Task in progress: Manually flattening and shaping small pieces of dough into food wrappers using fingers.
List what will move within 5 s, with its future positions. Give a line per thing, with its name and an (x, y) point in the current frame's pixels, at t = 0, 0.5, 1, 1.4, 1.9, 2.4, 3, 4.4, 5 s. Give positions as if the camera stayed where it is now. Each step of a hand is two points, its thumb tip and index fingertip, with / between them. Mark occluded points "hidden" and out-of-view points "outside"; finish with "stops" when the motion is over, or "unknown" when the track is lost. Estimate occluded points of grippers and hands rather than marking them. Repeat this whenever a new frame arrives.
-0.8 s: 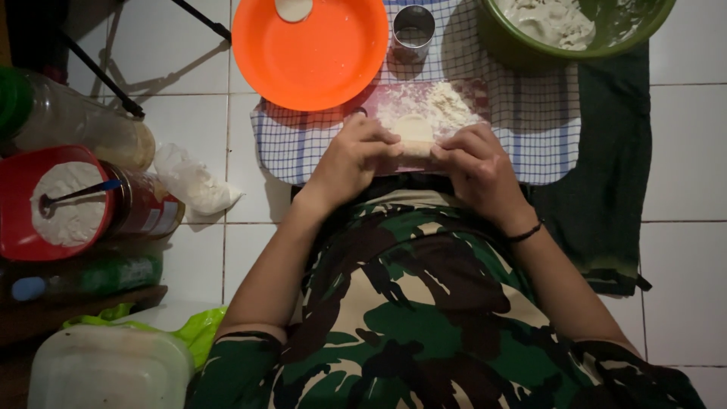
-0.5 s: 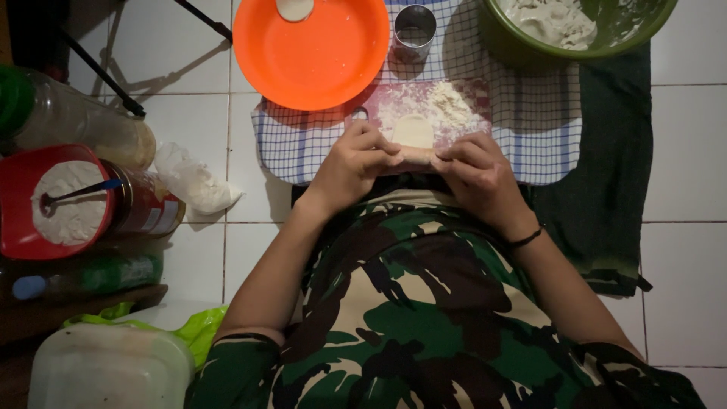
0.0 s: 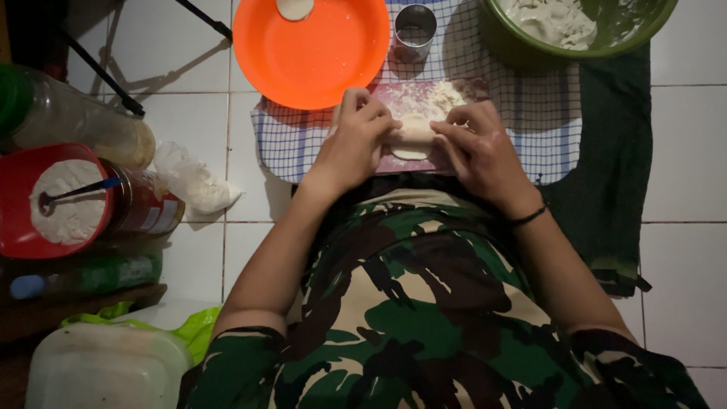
wooden rolling pin: (413, 133) (412, 129) (417, 116) (416, 118) (420, 132) (412, 147) (410, 161) (495, 91) (504, 84)
flattened piece of dough: (411, 145) (411, 145) (411, 145) (411, 145) (411, 145) (411, 145) (411, 145) (429, 146) (424, 147)
left hand: (392, 136)/(396, 129) (409, 136)/(401, 133) (409, 111)/(397, 109) (404, 114)/(403, 107) (408, 144)/(404, 140) (396, 153)/(393, 144) (399, 160)/(395, 163) (420, 137)/(424, 126) (423, 145)/(430, 121)
right hand: (437, 136)/(432, 128) (428, 138)/(424, 128) (431, 111)/(430, 109) (431, 134)/(429, 113) (438, 132)/(438, 128) (431, 150)/(435, 151) (426, 165)/(432, 155) (507, 116)/(518, 100) (520, 117)/(526, 108)

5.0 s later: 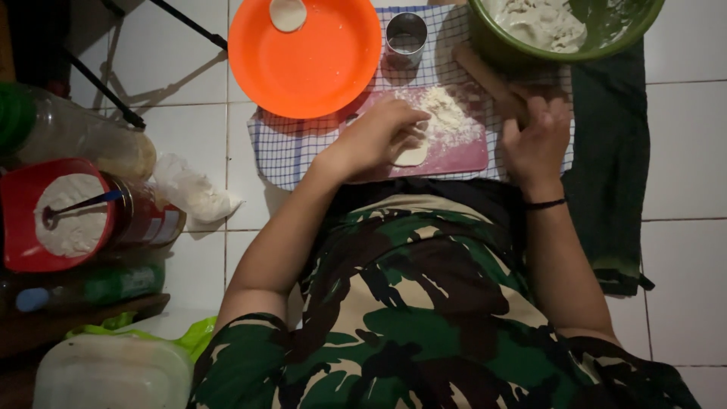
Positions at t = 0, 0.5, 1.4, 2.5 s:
flattened piece of dough: (412, 150) (412, 151) (408, 142) (399, 134)
left hand: (417, 148)/(422, 124) (417, 152)/(421, 140) (406, 163)/(401, 156) (402, 151)/(394, 140)
right hand: (513, 118)/(518, 109) (513, 121)/(517, 115) (508, 118)/(518, 113) (418, 155)/(411, 139)

